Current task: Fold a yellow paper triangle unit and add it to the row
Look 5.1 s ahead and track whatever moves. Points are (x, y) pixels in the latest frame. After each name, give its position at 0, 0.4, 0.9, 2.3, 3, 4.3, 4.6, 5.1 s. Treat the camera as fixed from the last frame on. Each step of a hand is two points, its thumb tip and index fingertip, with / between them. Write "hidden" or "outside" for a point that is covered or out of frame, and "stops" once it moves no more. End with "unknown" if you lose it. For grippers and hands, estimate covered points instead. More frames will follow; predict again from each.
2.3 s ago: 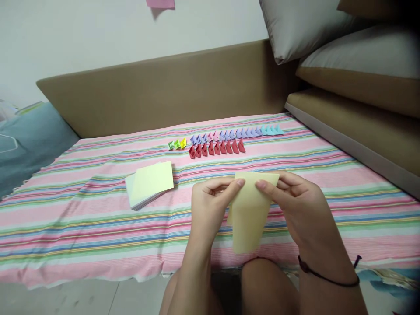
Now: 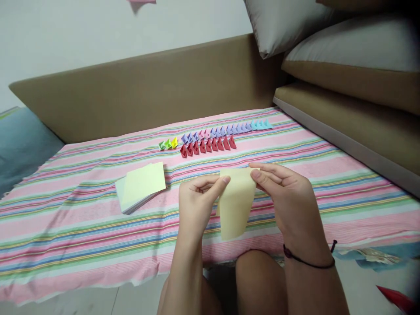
yellow paper sheet: (236, 202) (236, 202) (235, 204) (228, 182) (249, 167) (231, 204) (227, 211) (183, 190)
left hand: (232, 177)/(230, 179) (232, 177)/(230, 178) (227, 175)/(226, 177) (218, 181)/(219, 179) (234, 190)/(231, 188) (229, 178)/(229, 179) (224, 177)/(221, 185) (169, 169)/(163, 169)
right hand: (251, 170)/(250, 165) (253, 168)/(252, 166) (246, 171)/(241, 176) (235, 170)/(232, 179) (259, 163)/(257, 179) (234, 183)/(236, 199) (227, 189)/(231, 207) (236, 196)/(236, 205)

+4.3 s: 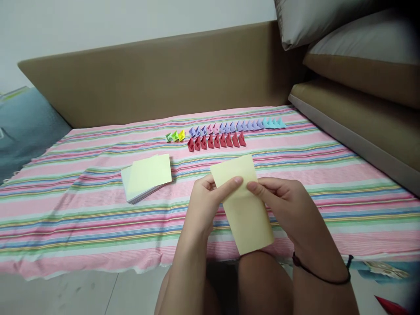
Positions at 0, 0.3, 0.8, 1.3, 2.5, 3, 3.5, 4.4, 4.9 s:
yellow paper sheet: (243, 204) (239, 211) (191, 185) (250, 166) (242, 206) (242, 204) (242, 204) (235, 197) (227, 190)
left hand: (244, 177)/(242, 178) (239, 174)/(233, 183) (179, 161)/(172, 161) (243, 172)/(240, 168) (241, 203)/(247, 198) (253, 206)/(241, 185) (251, 206)/(241, 184) (230, 190)/(234, 190) (216, 188)/(219, 189)
right hand: (249, 182)/(248, 199) (240, 188)/(242, 206) (248, 195)/(247, 205) (256, 168)/(254, 176) unknown

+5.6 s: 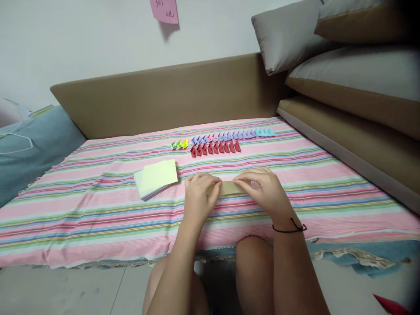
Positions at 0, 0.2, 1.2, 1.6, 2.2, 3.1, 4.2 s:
yellow paper sheet: (229, 188) (229, 186) (240, 181) (232, 178) (231, 179) (230, 181) (236, 177)
left hand: (219, 183)/(222, 185) (206, 180)/(209, 181) (232, 174)/(233, 177) (231, 175)/(234, 169) (226, 173)/(223, 173) (223, 172)/(221, 176) (238, 174)/(236, 170)
right hand: (236, 181)/(235, 185) (250, 178)/(247, 182) (247, 173)/(248, 172) (238, 169)/(228, 171) (237, 173)/(231, 174) (238, 175)/(236, 176) (236, 174)/(238, 178)

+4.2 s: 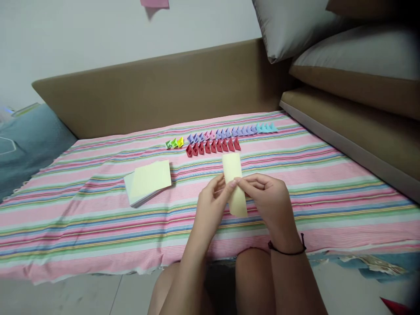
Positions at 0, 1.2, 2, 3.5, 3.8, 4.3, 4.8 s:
yellow paper sheet: (234, 184) (236, 182) (201, 175) (234, 191) (233, 177) (235, 187) (226, 183)
left hand: (236, 182)/(235, 175) (225, 182)/(225, 188) (182, 178)/(189, 173) (207, 169)/(219, 178) (212, 171)/(237, 165) (253, 193)/(246, 178) (239, 178)/(227, 164)
right hand: (234, 181)/(237, 184) (253, 172)/(254, 170) (226, 182)/(213, 172) (247, 170)/(234, 169) (242, 181)/(230, 177) (246, 181)/(248, 174) (248, 180)/(255, 165)

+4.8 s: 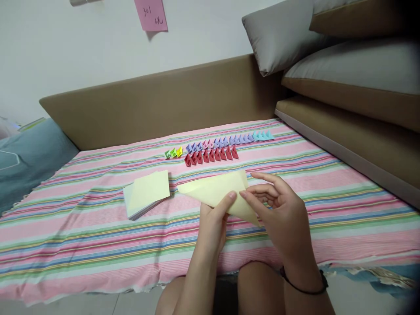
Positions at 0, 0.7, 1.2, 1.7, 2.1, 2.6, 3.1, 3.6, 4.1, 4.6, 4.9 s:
yellow paper sheet: (223, 194) (228, 200) (227, 199) (226, 199) (226, 199) (226, 201) (242, 197) (240, 195) (241, 197) (242, 199) (238, 202)
left hand: (235, 190)/(224, 175) (240, 193)/(232, 183) (240, 192)/(231, 182) (240, 193)/(230, 183) (239, 192)/(231, 183) (241, 195)/(234, 190) (233, 196)/(230, 200) (232, 193)/(231, 196) (229, 192)/(227, 196) (223, 191)/(223, 192) (231, 192)/(230, 191)
right hand: (244, 191)/(251, 176) (248, 185)/(246, 185) (246, 185)/(244, 186) (247, 185)/(244, 187) (245, 186)/(244, 187) (247, 187)/(246, 189) (263, 182)/(261, 183) (263, 182)/(261, 182) (261, 182)/(258, 183) (261, 184)/(259, 184) (254, 186)/(252, 188)

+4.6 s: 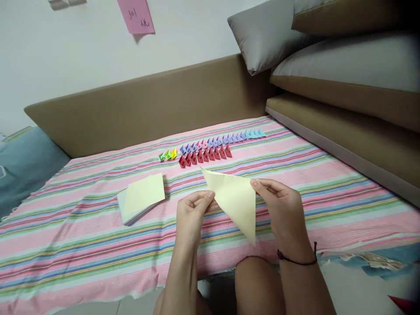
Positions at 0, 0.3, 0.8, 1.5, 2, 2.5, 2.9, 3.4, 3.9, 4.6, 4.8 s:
yellow paper sheet: (234, 198) (230, 200) (231, 199) (235, 200) (236, 192) (235, 195) (238, 197) (238, 202) (227, 194) (228, 190) (229, 187)
left hand: (215, 191)/(216, 192) (223, 191)/(223, 191) (217, 188)/(219, 186) (170, 183)/(168, 177) (218, 190)/(223, 182) (224, 195)/(202, 164) (219, 194)/(195, 165) (201, 188)/(204, 186) (217, 188)/(224, 194) (227, 194)/(228, 199) (232, 196)/(230, 201)
right hand: (252, 181)/(250, 182) (245, 184)/(244, 185) (247, 183)/(245, 185) (249, 184)/(248, 185) (255, 180)/(254, 182) (254, 183)/(253, 182) (255, 183)/(254, 184) (257, 187)/(258, 186) (245, 182)/(245, 182) (250, 178)/(249, 178) (252, 178)/(250, 178)

